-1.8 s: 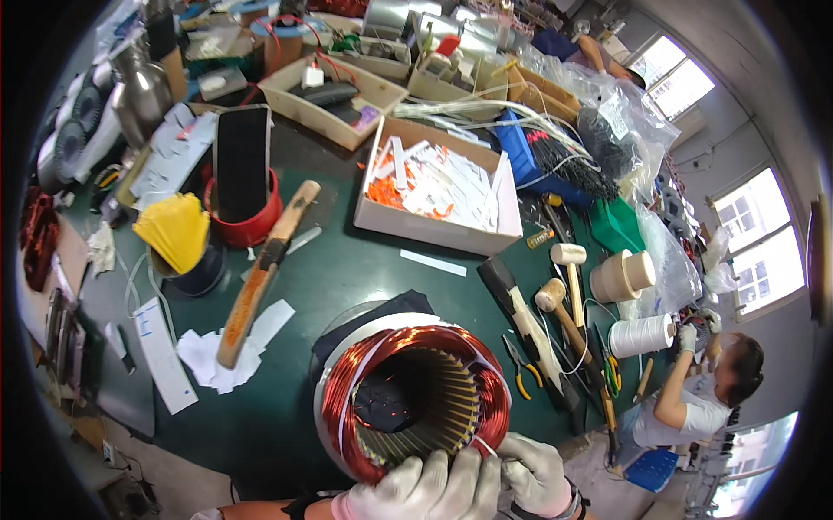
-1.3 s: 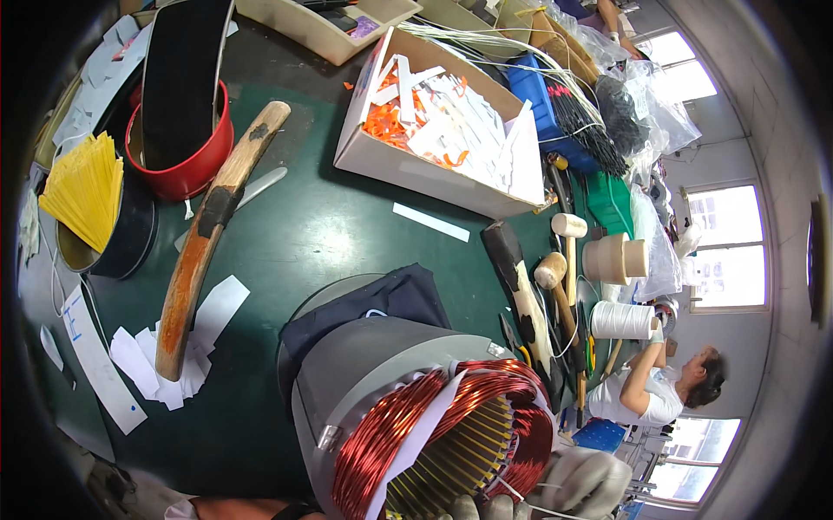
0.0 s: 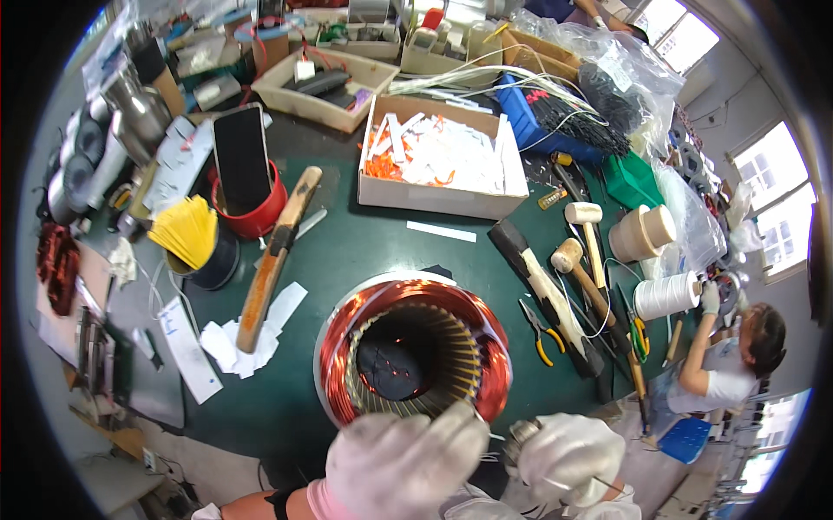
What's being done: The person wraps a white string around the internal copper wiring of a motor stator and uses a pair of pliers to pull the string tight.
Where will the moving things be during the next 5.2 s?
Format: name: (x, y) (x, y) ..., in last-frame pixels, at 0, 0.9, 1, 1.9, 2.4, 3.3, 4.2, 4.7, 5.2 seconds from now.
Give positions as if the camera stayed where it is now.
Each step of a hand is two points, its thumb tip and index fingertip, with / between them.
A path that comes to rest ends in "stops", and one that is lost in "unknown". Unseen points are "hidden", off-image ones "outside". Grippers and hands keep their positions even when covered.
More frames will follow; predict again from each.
motor stator with copper windings: (413, 360) (425, 351) (429, 349) (426, 366) (438, 367) (428, 370) (424, 377) (428, 378) (395, 394)
white string: (500, 438) (513, 405) (517, 400) (494, 445) (491, 449) (433, 444) (457, 417) (510, 470) (413, 368)
left hand: (461, 452)/(470, 424) (468, 439)/(474, 419) (473, 445)/(478, 427) (433, 433)/(456, 389) (413, 430)/(434, 384) (403, 408)/(421, 377) (415, 406)/(445, 382) (410, 410)/(445, 398) (424, 413)/(461, 405)
right hand: (560, 487)/(534, 488) (577, 426)/(545, 420) (595, 424)/(555, 416) (542, 486)/(518, 479) (516, 466)/(492, 467) (453, 433)/(462, 427) (472, 442)/(469, 418) outside (559, 430)/(558, 425)

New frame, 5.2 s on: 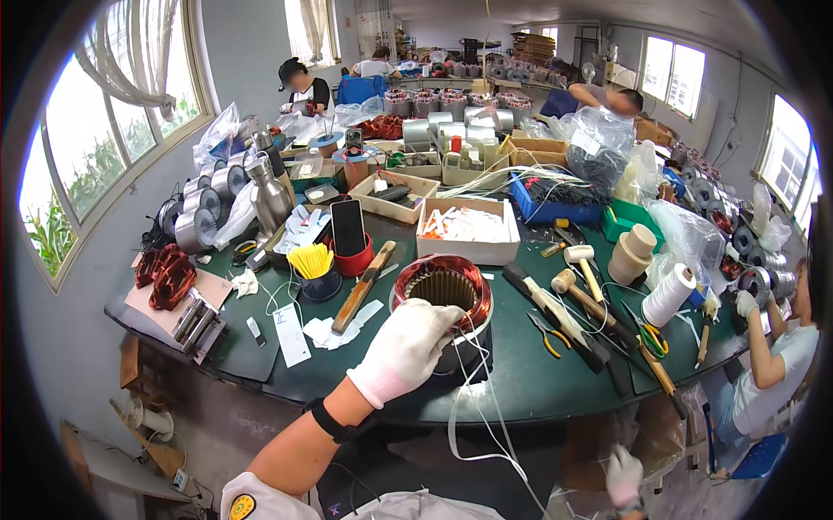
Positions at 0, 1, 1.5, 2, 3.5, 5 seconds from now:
motor stator with copper windings: (442, 307) (459, 300) (451, 302) (448, 302) (460, 300) (472, 297)
white string: (484, 409) (525, 391) (527, 410) (487, 347) (463, 378) (533, 424)
right hand: (620, 471)/(621, 468) (564, 458)/(559, 453) (631, 486)/(634, 477) (493, 325)/(478, 317) (464, 355)/(473, 341) outside

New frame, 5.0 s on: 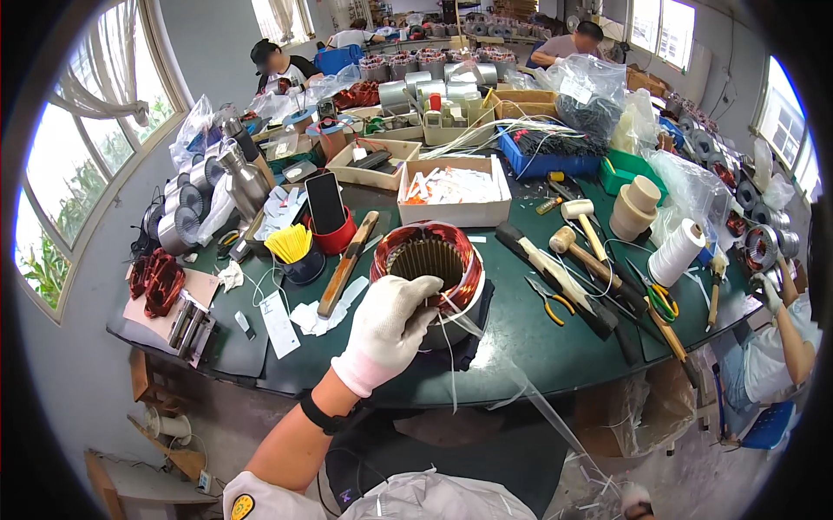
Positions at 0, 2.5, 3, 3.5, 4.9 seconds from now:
motor stator with copper windings: (427, 277) (460, 335) (462, 347) (442, 317) (413, 271)
white string: (523, 383) (483, 359) (499, 376) (467, 344) (417, 347)
right hand: (627, 486)/(631, 480) (487, 375)/(473, 357) (500, 364)/(509, 379) (479, 368)/(467, 365) (428, 392)/(434, 366)

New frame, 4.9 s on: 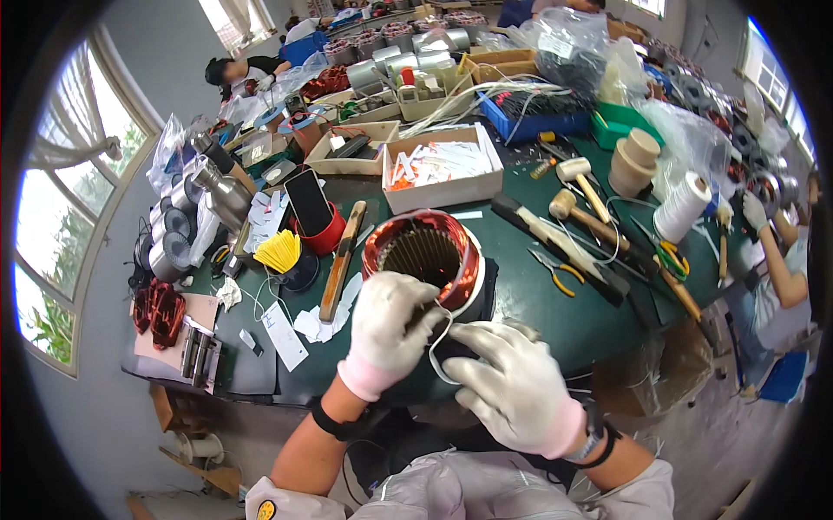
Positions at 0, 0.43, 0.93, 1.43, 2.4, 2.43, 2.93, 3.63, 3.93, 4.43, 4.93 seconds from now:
motor stator with copper windings: (422, 264) (424, 272) (427, 274) (427, 271) (410, 275) (401, 278) (420, 274) (417, 274) (418, 264) (422, 274) (427, 268)
white string: (436, 348) (454, 335) (461, 332) (482, 302) (548, 330) (554, 329) (462, 321) (469, 348) (475, 351) (473, 349) (452, 342)
left hand: (438, 314)/(433, 294) (420, 311)/(418, 292) (430, 311)/(431, 274) (429, 311)/(434, 261) (416, 313)/(425, 287) (421, 315)/(432, 290) (422, 315)/(435, 290) (425, 319)/(442, 293) (426, 327)/(448, 299) (427, 318)/(447, 300) (439, 319)/(451, 301)
right hand: (454, 397)/(458, 370) (480, 339)/(480, 324) (467, 322)/(470, 306) (501, 324)/(494, 320) (679, 467)/(680, 465) (674, 457)/(675, 456) (524, 398)/(513, 382) (496, 324)/(472, 293) (473, 310)/(445, 283) (492, 330)/(476, 311) (487, 320)/(470, 337)

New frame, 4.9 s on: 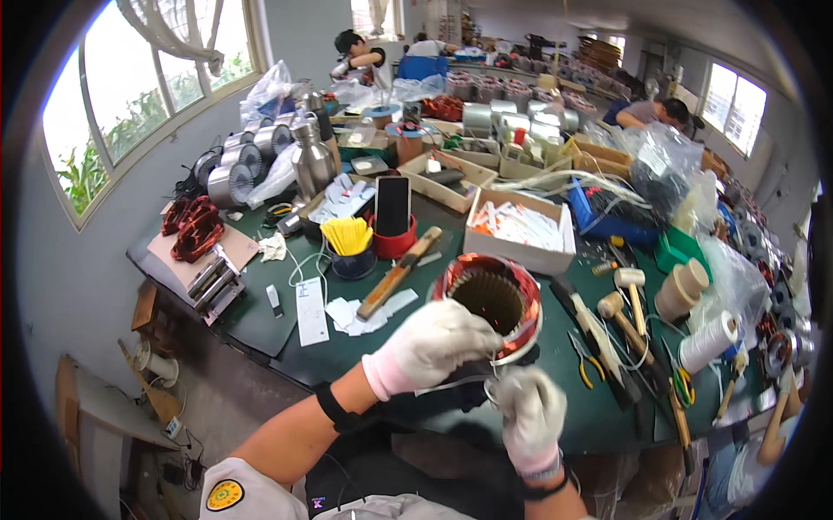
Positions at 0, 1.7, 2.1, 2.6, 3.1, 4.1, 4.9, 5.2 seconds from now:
white string: (484, 377) (479, 408) (477, 380) (526, 418) (514, 402) (491, 374) (491, 383) (510, 380)
left hand: (476, 355)/(496, 342) (465, 334)/(504, 264) (461, 346)/(477, 301) (468, 348)/(485, 316) (471, 355)/(489, 332) (477, 356)/(497, 334) (476, 359)/(483, 336) (466, 337)/(491, 313)
right hand: (528, 365)/(503, 378) (488, 347)/(505, 281) (499, 385)/(494, 378) (588, 513)/(566, 508) (618, 478)/(619, 472) (489, 403)/(472, 400) (485, 400)/(482, 389) (526, 331)/(522, 311)

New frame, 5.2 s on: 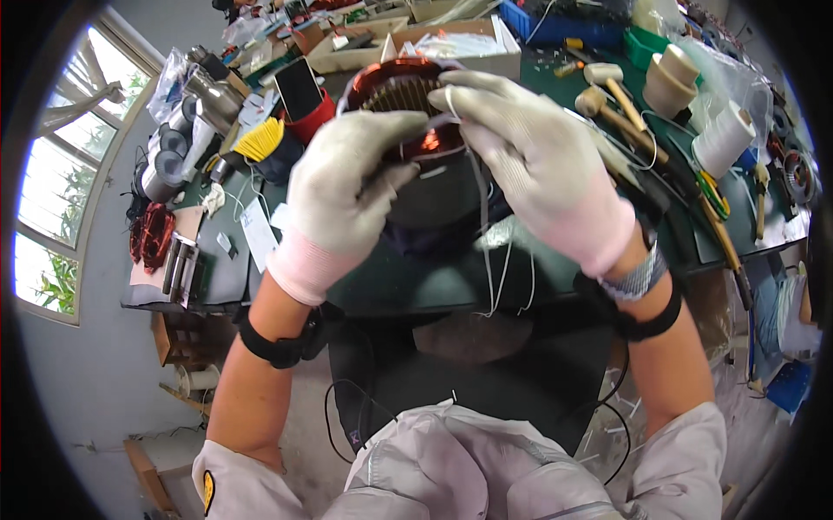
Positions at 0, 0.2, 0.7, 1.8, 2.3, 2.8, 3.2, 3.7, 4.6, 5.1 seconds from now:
motor stator with copper windings: (414, 136) (413, 141) (412, 139) (400, 130) (403, 132) (398, 129) (407, 135) (404, 127) (407, 130) (397, 135)
white string: (483, 208) (466, 211) (419, 318) (449, 169) (445, 162) (609, 246) (468, 174) (532, 273) (462, 234) (478, 286)
left hand: (402, 170)/(417, 123) (395, 175)/(409, 133) (384, 180)/(408, 125) (392, 195)/(407, 100) (410, 191)/(432, 139) (408, 193)/(428, 142) (413, 190)/(434, 140) (405, 190)/(424, 139) (401, 192)/(435, 149) (414, 194)/(433, 149)
right hand: (472, 125)/(454, 100) (458, 145)/(439, 117) (555, 214)/(542, 170) (494, 195)/(491, 194) (559, 164)/(530, 155) (655, 453)/(660, 449) (511, 232)/(499, 208) (619, 372)/(616, 355) (483, 182)/(445, 137) (459, 163)/(426, 152)

